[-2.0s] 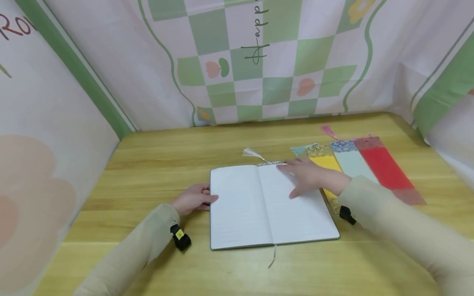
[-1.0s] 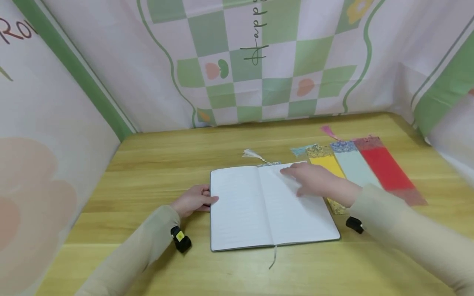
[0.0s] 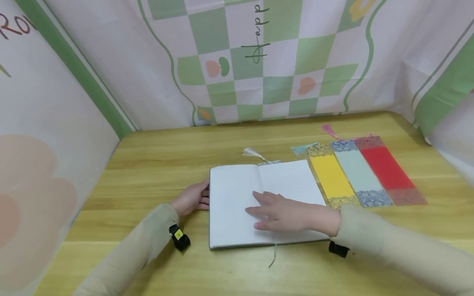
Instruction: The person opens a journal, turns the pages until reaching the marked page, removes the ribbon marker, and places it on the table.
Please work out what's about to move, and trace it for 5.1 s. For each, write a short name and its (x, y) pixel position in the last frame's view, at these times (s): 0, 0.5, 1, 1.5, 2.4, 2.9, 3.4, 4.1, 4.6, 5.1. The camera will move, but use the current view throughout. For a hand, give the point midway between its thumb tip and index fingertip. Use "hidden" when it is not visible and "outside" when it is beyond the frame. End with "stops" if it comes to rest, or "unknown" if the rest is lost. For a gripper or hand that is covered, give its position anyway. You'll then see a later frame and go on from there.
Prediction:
right hand: (261, 217) (279, 202) (296, 174) (296, 179) (267, 204) (264, 222) (293, 183) (298, 177) (294, 193) (262, 214)

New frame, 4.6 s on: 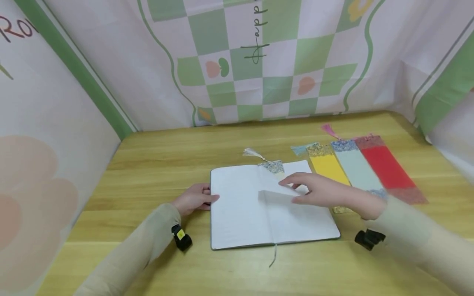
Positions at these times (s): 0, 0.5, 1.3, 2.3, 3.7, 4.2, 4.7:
cream bookmark with white tassel: (273, 169) (273, 169) (281, 201) (281, 197) hidden hidden (419, 169)
right hand: (294, 193) (261, 213) (278, 184) (288, 170) unknown

